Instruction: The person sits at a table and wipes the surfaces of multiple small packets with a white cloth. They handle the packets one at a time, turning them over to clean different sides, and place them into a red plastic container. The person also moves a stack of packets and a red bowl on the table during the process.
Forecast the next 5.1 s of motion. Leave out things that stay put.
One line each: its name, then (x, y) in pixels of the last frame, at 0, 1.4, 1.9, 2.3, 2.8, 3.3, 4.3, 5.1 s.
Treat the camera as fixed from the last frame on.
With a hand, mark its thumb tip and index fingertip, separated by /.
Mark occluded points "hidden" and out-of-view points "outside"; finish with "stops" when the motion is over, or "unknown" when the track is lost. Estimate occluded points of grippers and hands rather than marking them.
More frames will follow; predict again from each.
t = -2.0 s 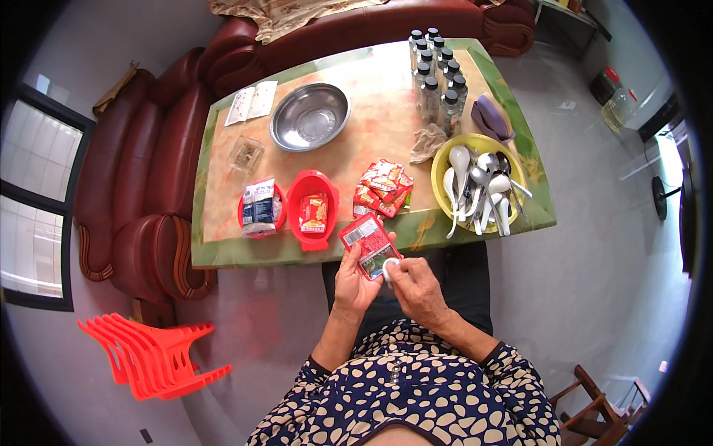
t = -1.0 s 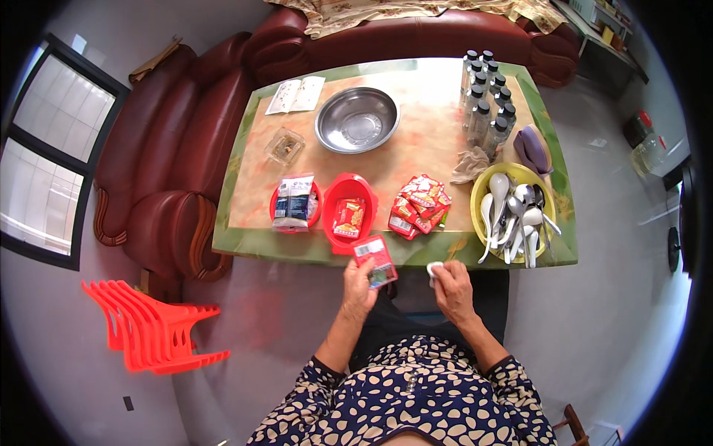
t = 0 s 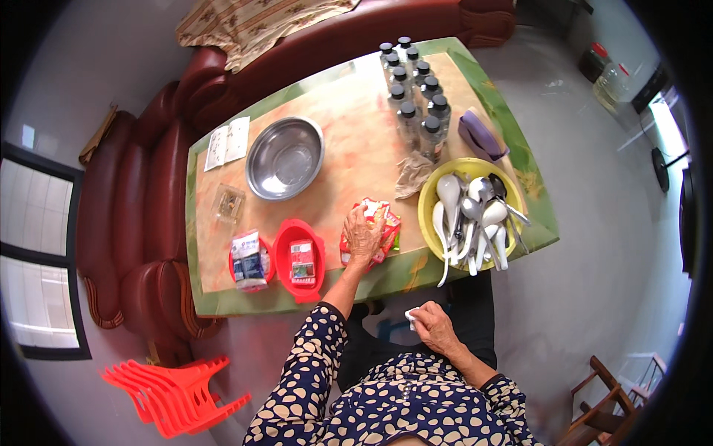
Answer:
small white cloth: (412, 317) (392, 268) (384, 277) (384, 286) (363, 290) (381, 283) (381, 315) (374, 281)
small red packet: (373, 215) (376, 299) (367, 309) (371, 320) (366, 328) (363, 320) (364, 317) (363, 325)
left hand: (379, 221)/(363, 209) (386, 295)/(376, 267) (380, 305)/(368, 275) (360, 300)/(364, 277) (338, 300)/(369, 281) (353, 301)/(359, 277) (356, 301)/(362, 279) (355, 304)/(364, 282)
right hand: (415, 321)/(412, 315) (397, 280)/(394, 263) (387, 293)/(381, 275) (388, 303)/(384, 284) (373, 307)/(362, 294) (387, 296)/(382, 278) (392, 325)/(383, 310) (378, 298)/(374, 283)

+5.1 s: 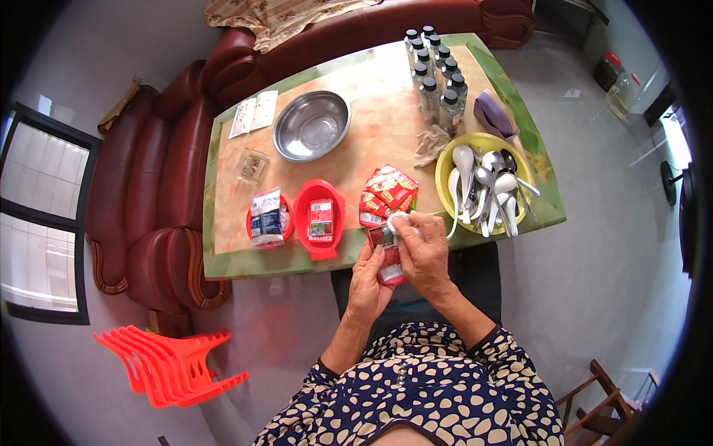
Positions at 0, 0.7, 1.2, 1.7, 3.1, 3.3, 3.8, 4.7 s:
small white cloth: (396, 222) (397, 222) (381, 235) (385, 242) (352, 254) (367, 236) (383, 231) (382, 241)
small red packet: (385, 254) (383, 252) (385, 259) (382, 246) (359, 246) (361, 265) (371, 258) (367, 257)
left hand: (374, 247)/(384, 228) (372, 248)/(376, 229) (382, 254)/(386, 234) (371, 248)/(377, 231) (341, 243)/(367, 224) (341, 248)/(363, 229) (351, 247)/(372, 232) (362, 255)/(368, 235)
right hand: (397, 241)/(395, 223) (404, 238)/(400, 220) (391, 249)/(385, 231) (390, 258)/(385, 240) (362, 265)/(355, 245) (372, 254)/(370, 231) (390, 250)/(385, 225) (390, 259)/(383, 234)

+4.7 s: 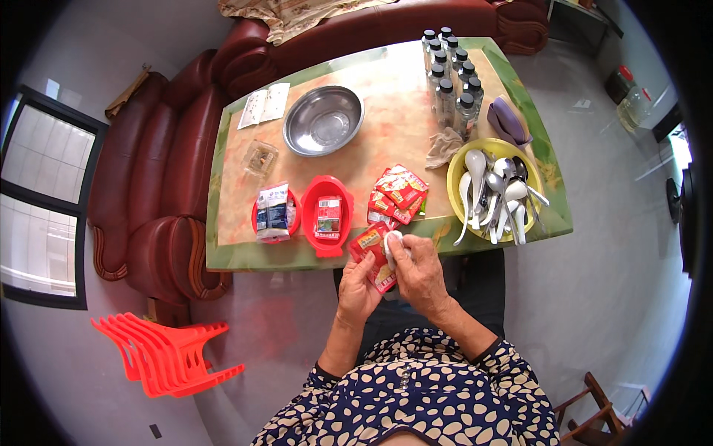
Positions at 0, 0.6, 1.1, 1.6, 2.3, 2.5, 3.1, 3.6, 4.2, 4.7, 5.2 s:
small white cloth: (392, 242) (395, 250) (377, 248) (381, 255) (391, 273) (394, 241) (397, 238) (430, 286) (453, 297) (445, 295) (408, 223)
small red packet: (375, 258) (376, 263) (381, 270) (387, 262) (375, 260) (381, 265) (393, 280) (323, 231) (327, 214) stops
small red packet: (401, 187) (401, 187) (401, 187) (401, 187) (401, 187) (401, 187) (401, 187) (401, 187) (408, 182) (409, 186) (432, 220)
left hand: (371, 256)/(377, 235) (368, 257)/(379, 238) (349, 253)/(392, 241) (346, 250)/(392, 236) (356, 248)/(376, 232) (363, 253)/(382, 238) (386, 263)/(397, 251) (315, 223)/(309, 216) (409, 201)/(396, 179) (400, 194)/(396, 179) (414, 243)/(411, 219)
right hand: (399, 261)/(394, 236) (401, 270)/(396, 246) (385, 265)/(375, 243) (389, 273)/(383, 251) (399, 288)/(392, 269) (400, 261)/(397, 239) (402, 252)/(401, 239) (433, 289)/(429, 283) (458, 300)/(455, 294) (447, 298)/(445, 294) (410, 233)/(411, 215)

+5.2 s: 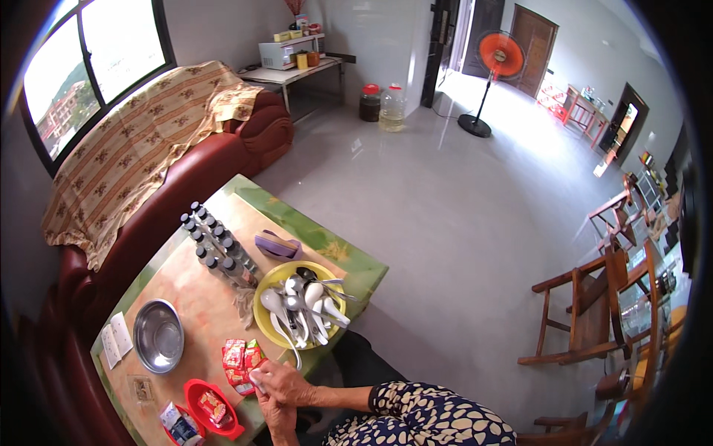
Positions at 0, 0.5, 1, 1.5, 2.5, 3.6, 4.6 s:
small white cloth: (256, 380) (262, 391) (269, 402) (265, 407) (278, 403) (250, 409) (253, 399)
small red packet: (261, 371) (257, 391) (261, 394) (256, 391) (240, 404) (239, 405) (238, 414)
left hand: (274, 388)/(260, 374) (288, 402)/(266, 379) (257, 401)/(264, 386) (247, 399)/(265, 377) (243, 406)/(246, 386) (235, 415)/(251, 391) (242, 416)/(243, 399)
right hand: (263, 385)/(253, 373) (264, 397)/(252, 385) (279, 408)/(268, 395) (280, 414)/(266, 406) (290, 410)/(272, 399) (267, 416)/(248, 407) (266, 403)/(251, 395)

